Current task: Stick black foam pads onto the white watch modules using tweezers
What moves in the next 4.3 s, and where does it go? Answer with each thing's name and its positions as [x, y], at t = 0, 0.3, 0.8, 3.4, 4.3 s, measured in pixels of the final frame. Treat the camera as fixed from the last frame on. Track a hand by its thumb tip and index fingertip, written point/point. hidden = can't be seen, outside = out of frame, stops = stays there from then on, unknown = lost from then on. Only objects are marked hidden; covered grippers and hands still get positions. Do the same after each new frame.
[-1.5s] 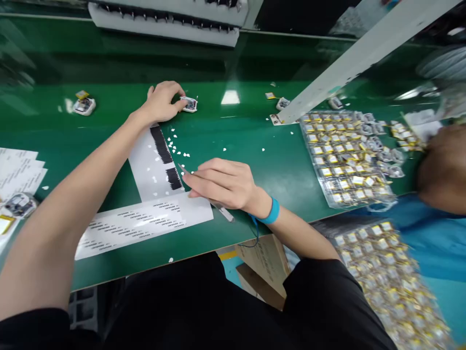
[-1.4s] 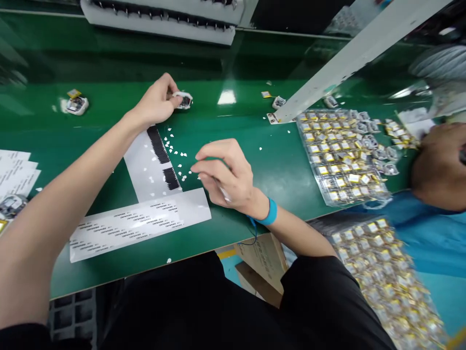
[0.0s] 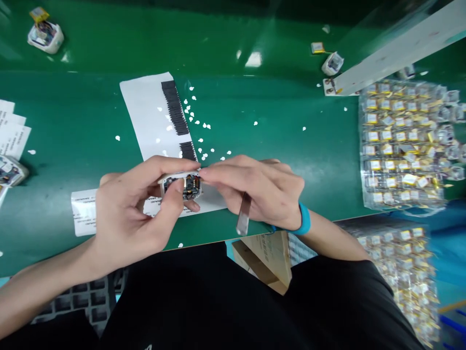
white watch module with yellow battery: [182, 186] [186, 191] [178, 183] [179, 194] [193, 199]
metal tweezers: [245, 208] [237, 201] [215, 189] [250, 140] [243, 149]
left hand: [187, 180]/[205, 175] [191, 182]/[206, 182] [193, 170]/[189, 173] [192, 196]/[188, 189] [202, 214]/[226, 196]
right hand: [211, 178]/[201, 180] [209, 171]/[196, 169] [209, 161]/[194, 157] [224, 164]/[226, 158] [214, 161]/[211, 175]

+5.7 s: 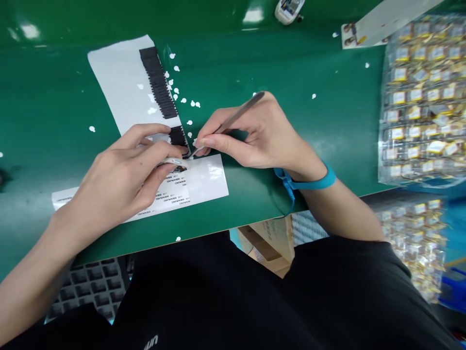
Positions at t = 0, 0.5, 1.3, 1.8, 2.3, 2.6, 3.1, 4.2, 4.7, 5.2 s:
white watch module with yellow battery: [173, 164] [50, 81] [150, 145] [155, 147] [156, 152] [156, 153] [164, 150] [41, 67] outside outside
metal tweezers: [227, 123] [311, 91] [254, 191] [257, 187] [255, 184] [254, 188] hidden hidden hidden [250, 51]
left hand: [173, 167]/[188, 160] [66, 97]/[66, 92] [167, 152]/[140, 156] [160, 151]/[143, 158] [163, 152]/[142, 162] [172, 152]/[146, 163] [171, 157]/[167, 134] [44, 45]/[51, 42] [43, 74]/[24, 51] [49, 82]/[23, 55]
right hand: [199, 144]/[201, 158] [232, 117]/[221, 138] [197, 184]/[187, 192] [200, 182]/[190, 176] [200, 188]/[193, 184] [197, 189]/[193, 183] unknown

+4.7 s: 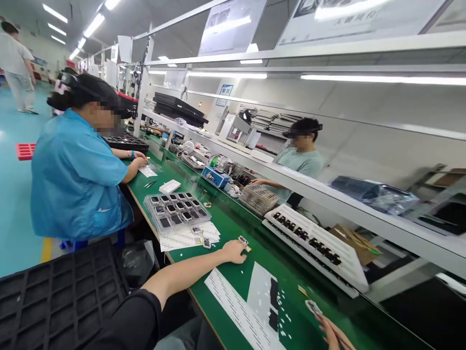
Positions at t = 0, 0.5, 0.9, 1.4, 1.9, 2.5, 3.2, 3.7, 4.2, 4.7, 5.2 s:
white watch module with yellow battery: [314, 308] [314, 308] [311, 297] [305, 292] [310, 298] [272, 270] [266, 298] [259, 296] stops
metal tweezers: hidden [332, 330] [332, 331] hidden hidden [367, 349] [299, 330] [288, 328] [292, 315] [293, 327] [295, 320]
left hand: [251, 253]/[249, 246] [252, 255]/[250, 247] [263, 259]/[262, 250] [313, 297]/[313, 290] [318, 301]/[315, 292] [279, 269]/[277, 269] [277, 297]/[278, 296] [274, 296]/[276, 297] [276, 298]/[279, 302] stops

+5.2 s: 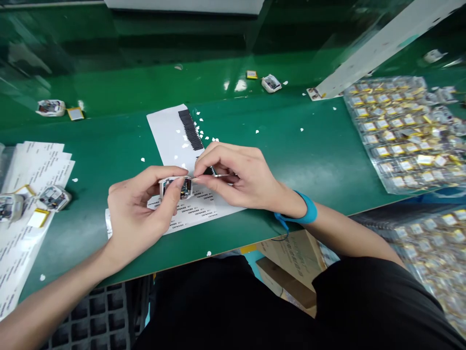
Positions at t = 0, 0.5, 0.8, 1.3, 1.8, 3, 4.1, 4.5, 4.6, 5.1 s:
white watch module with yellow battery: [176, 189] [176, 194] [176, 195] [179, 200] [179, 196] [180, 195] [192, 199] stops
metal tweezers: [220, 176] [238, 196] [225, 195] [226, 209] [216, 213] [225, 195] [259, 139] [234, 152] [233, 153] [224, 152]
left hand: [183, 179]/[189, 178] [183, 179]/[186, 186] [178, 183]/[186, 193] [187, 186]/[190, 197] [189, 183]/[181, 190] [191, 181]/[180, 189] [198, 197]/[192, 188] [200, 199]/[201, 196] stops
right hand: [193, 182]/[197, 179] [195, 192]/[190, 192] [195, 180]/[189, 187] [204, 189]/[190, 185] [208, 184]/[189, 174] [202, 179]/[192, 187] [221, 134]/[210, 170] [210, 132]/[216, 175] [205, 137]/[214, 176] [201, 164]/[212, 173]

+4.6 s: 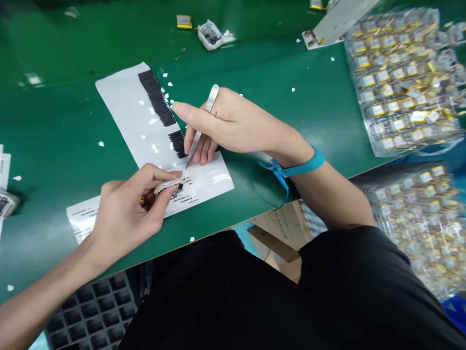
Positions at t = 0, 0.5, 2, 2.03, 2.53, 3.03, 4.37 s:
white watch module with yellow battery: [169, 189] [168, 186] [161, 174] [161, 174] [182, 186] [184, 180] [123, 137]
metal tweezers: [202, 125] [194, 126] [186, 109] [186, 110] [215, 100] [215, 114] hidden
left hand: [173, 184]/[174, 181] [174, 182]/[173, 181] [167, 177]/[166, 163] [165, 175]/[165, 163] [171, 185]/[188, 181] [170, 181]/[186, 175] [114, 140]/[129, 137]
right hand: [158, 106]/[187, 157] [165, 144]/[185, 154] [151, 141]/[162, 152] [152, 145]/[159, 155] [190, 101]/[195, 119] [194, 127]/[193, 138] unknown

